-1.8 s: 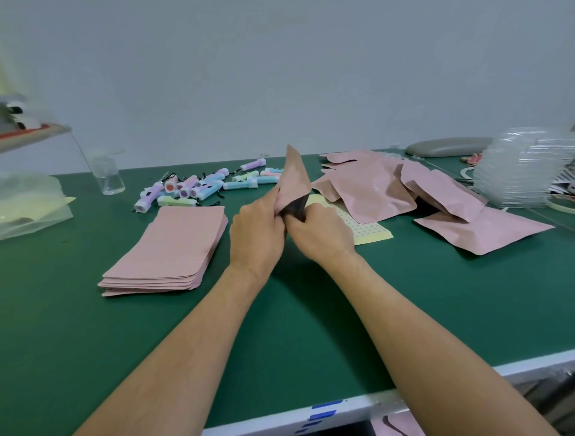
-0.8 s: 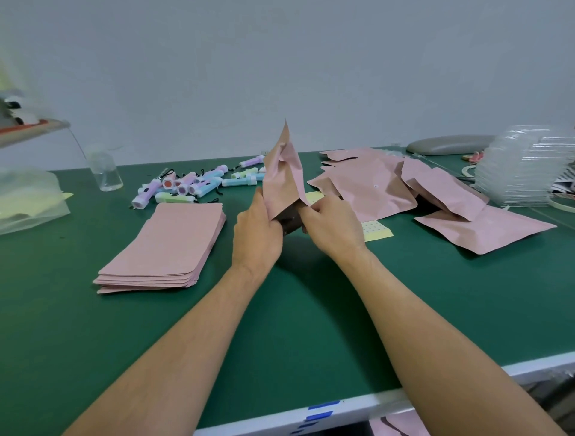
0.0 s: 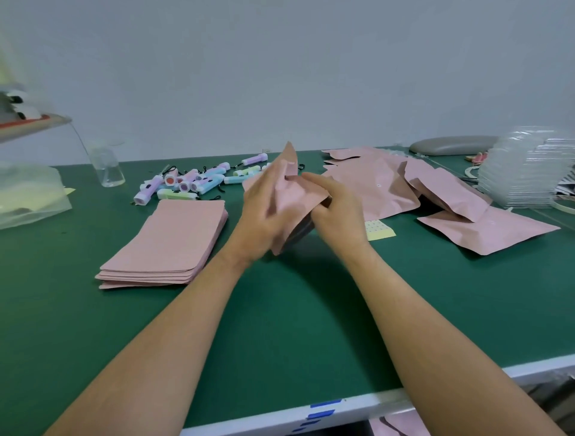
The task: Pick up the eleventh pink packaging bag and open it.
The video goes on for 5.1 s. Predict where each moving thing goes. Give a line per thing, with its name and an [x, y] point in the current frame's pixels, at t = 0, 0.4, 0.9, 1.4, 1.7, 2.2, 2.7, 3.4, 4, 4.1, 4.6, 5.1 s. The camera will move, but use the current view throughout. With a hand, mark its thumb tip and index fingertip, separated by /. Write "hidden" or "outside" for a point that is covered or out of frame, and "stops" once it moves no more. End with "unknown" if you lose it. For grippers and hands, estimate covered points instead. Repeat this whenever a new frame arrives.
pink packaging bag: [288, 198] [278, 219] [282, 206] [307, 183] [298, 186] [291, 197] [297, 195] [291, 192] [295, 207] stops
light blue mini curling iron: [237, 179] [237, 179] [237, 179] [237, 179] [237, 179] [237, 179] [237, 179] [237, 179] [237, 179] [237, 179] [251, 180] [261, 181]
left hand: [301, 200]/[291, 167] [235, 190]/[245, 191] [228, 191]/[238, 200] [314, 213]/[295, 178] [301, 209]/[294, 184] [282, 219]/[293, 217] [271, 222]/[281, 209] [301, 206]/[276, 189] [210, 164]/[236, 177] [227, 169]/[242, 181] [261, 194]/[244, 188] [257, 187]/[242, 182]
right hand: [317, 208]/[296, 175] [314, 216]/[295, 192] [314, 209]/[314, 190] [315, 217]/[317, 217] [305, 215]/[303, 222] [305, 205]/[314, 209] [330, 211]/[331, 215] [301, 199]/[318, 222] [306, 182]/[327, 170] [307, 182]/[322, 165] [309, 176]/[314, 176] [316, 175]/[310, 179]

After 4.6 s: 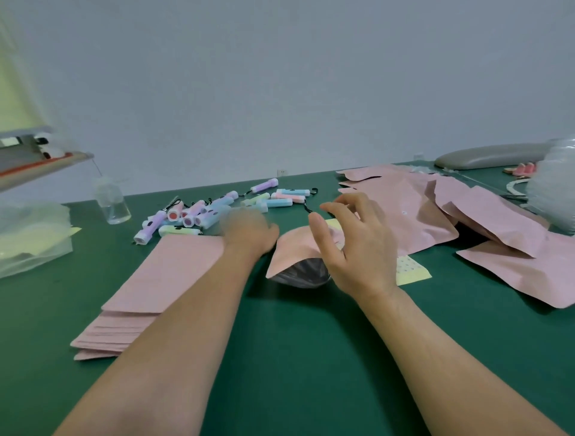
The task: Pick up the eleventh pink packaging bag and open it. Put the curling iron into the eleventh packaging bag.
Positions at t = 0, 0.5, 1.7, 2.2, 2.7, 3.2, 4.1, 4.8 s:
pink packaging bag: [301, 255] [301, 255] [301, 255] [301, 255] [301, 255] [301, 255] [285, 234] [295, 234]
light blue mini curling iron: [258, 213] [268, 212] [296, 197] [287, 210] [312, 204] [310, 224] [293, 256] [294, 261]
left hand: [269, 226]/[251, 220] [265, 217]/[249, 213] [262, 194]/[282, 193] [270, 208]/[284, 202] [292, 217]/[304, 205] [273, 218]/[294, 217] [270, 229]/[279, 219] [274, 221]/[279, 217]
right hand: [318, 213]/[325, 209] [326, 211]/[321, 213] [308, 223]/[314, 204] [301, 229]/[299, 217] [303, 227]/[321, 193] [305, 224]/[312, 221] [296, 260]/[287, 248] [291, 275]/[283, 235]

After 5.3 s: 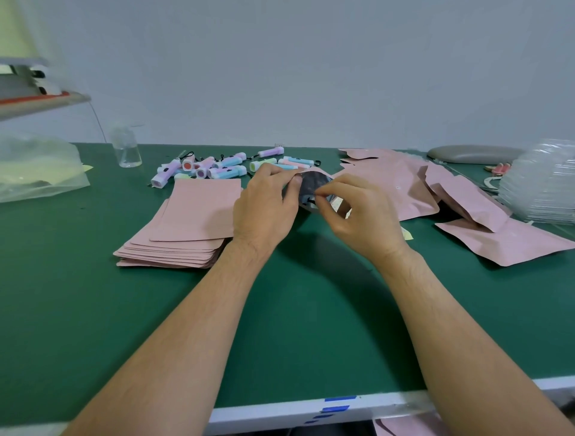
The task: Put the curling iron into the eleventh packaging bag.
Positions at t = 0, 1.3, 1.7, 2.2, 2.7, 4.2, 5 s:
pink packaging bag: [310, 186] [325, 188] [311, 185] [311, 189] [299, 193] [308, 200] [308, 196]
left hand: [294, 175]/[295, 176] [307, 178]/[312, 175] [287, 173]/[291, 168] [319, 192]/[306, 169] [260, 194]/[270, 179] [298, 187]/[308, 177] [287, 193]/[291, 181]
right hand: [324, 196]/[317, 195] [317, 226]/[312, 211] [334, 204]/[332, 176] [341, 198]/[339, 198] [342, 193]/[339, 196] [344, 208]/[333, 210] [335, 194]/[332, 181]

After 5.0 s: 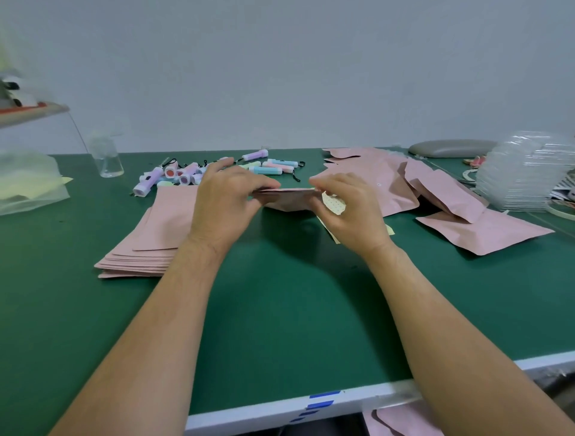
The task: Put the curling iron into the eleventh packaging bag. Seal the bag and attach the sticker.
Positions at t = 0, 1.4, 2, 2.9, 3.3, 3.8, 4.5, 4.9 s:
pink packaging bag: [287, 198] [290, 194] [287, 197] [289, 168] [310, 161] [293, 180] [275, 200] [264, 222]
left hand: [269, 196]/[271, 184] [280, 195]/[280, 181] [272, 196]/[267, 186] [242, 149]/[250, 156] [301, 201]/[300, 214] [282, 187]/[287, 195] [277, 192]/[269, 200] [266, 204]/[233, 200]
right hand: [315, 195]/[312, 182] [313, 187]/[310, 188] [309, 185]/[310, 189] [311, 193]/[322, 183] [333, 172]/[330, 195] [312, 183]/[336, 208] [382, 173]/[368, 186] [384, 211]/[385, 217]

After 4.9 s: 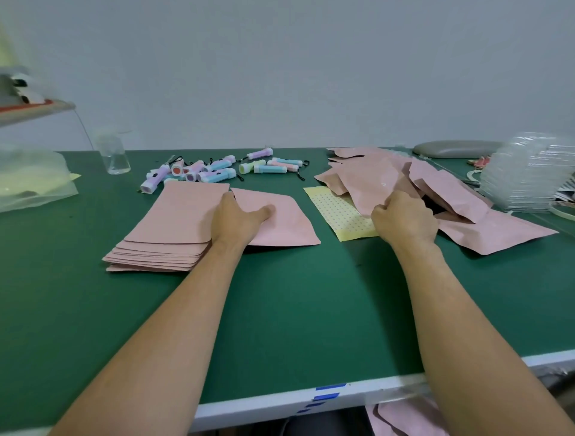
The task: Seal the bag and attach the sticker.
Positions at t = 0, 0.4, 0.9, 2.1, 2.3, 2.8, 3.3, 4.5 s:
pink packaging bag: [272, 218] [253, 213] stops
yellow sticker sheet: [345, 215] [336, 212] [327, 210] [325, 206] [325, 207] [323, 208] [332, 219] [332, 219]
left hand: [272, 202]/[239, 197] [283, 207]/[275, 186] [295, 230]/[310, 212] [317, 216]/[317, 210] [315, 216]/[316, 211] [315, 216]/[317, 211] [321, 195]/[322, 194] [311, 185]/[300, 183]
right hand: [388, 210]/[389, 216] [369, 211]/[373, 207] [330, 231]/[331, 215] [324, 224]/[327, 227] [324, 224]/[327, 228] [331, 216]/[329, 224] [327, 193]/[320, 202] [319, 191]/[317, 199]

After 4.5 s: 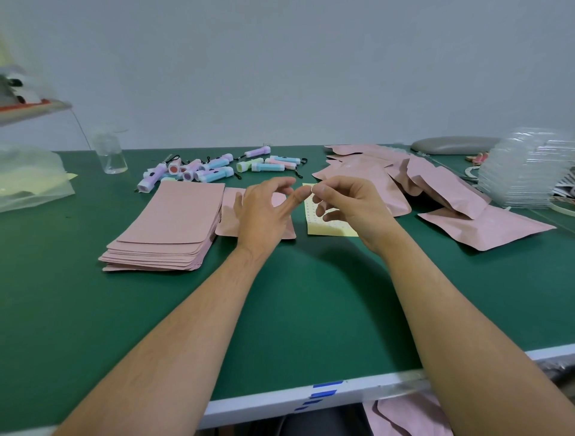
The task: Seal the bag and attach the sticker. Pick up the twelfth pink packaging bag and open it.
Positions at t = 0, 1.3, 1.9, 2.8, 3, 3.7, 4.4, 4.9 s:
pink packaging bag: [241, 213] [281, 207] [297, 195] [299, 187] [279, 180] [420, 164] [416, 169] [416, 169]
small sticker: [313, 188] [322, 187] [302, 195] hidden hidden hidden hidden hidden
pink packaging bag: [176, 212] [176, 212] [176, 212] [176, 212] [176, 212] [176, 212] [179, 204] [301, 164]
left hand: [308, 183]/[297, 181] [297, 213]/[264, 206] [317, 205]/[282, 182] [317, 207]/[284, 179] [303, 185]/[269, 173] [287, 192]/[267, 183] [213, 219]/[187, 204] [283, 180]/[288, 174]
right hand: [316, 188]/[314, 196] [324, 189]/[325, 196] [307, 194]/[304, 197] [309, 188]/[334, 176] [305, 199]/[309, 198] [418, 170]/[417, 178] [362, 184]/[357, 180] [359, 160]/[316, 196]

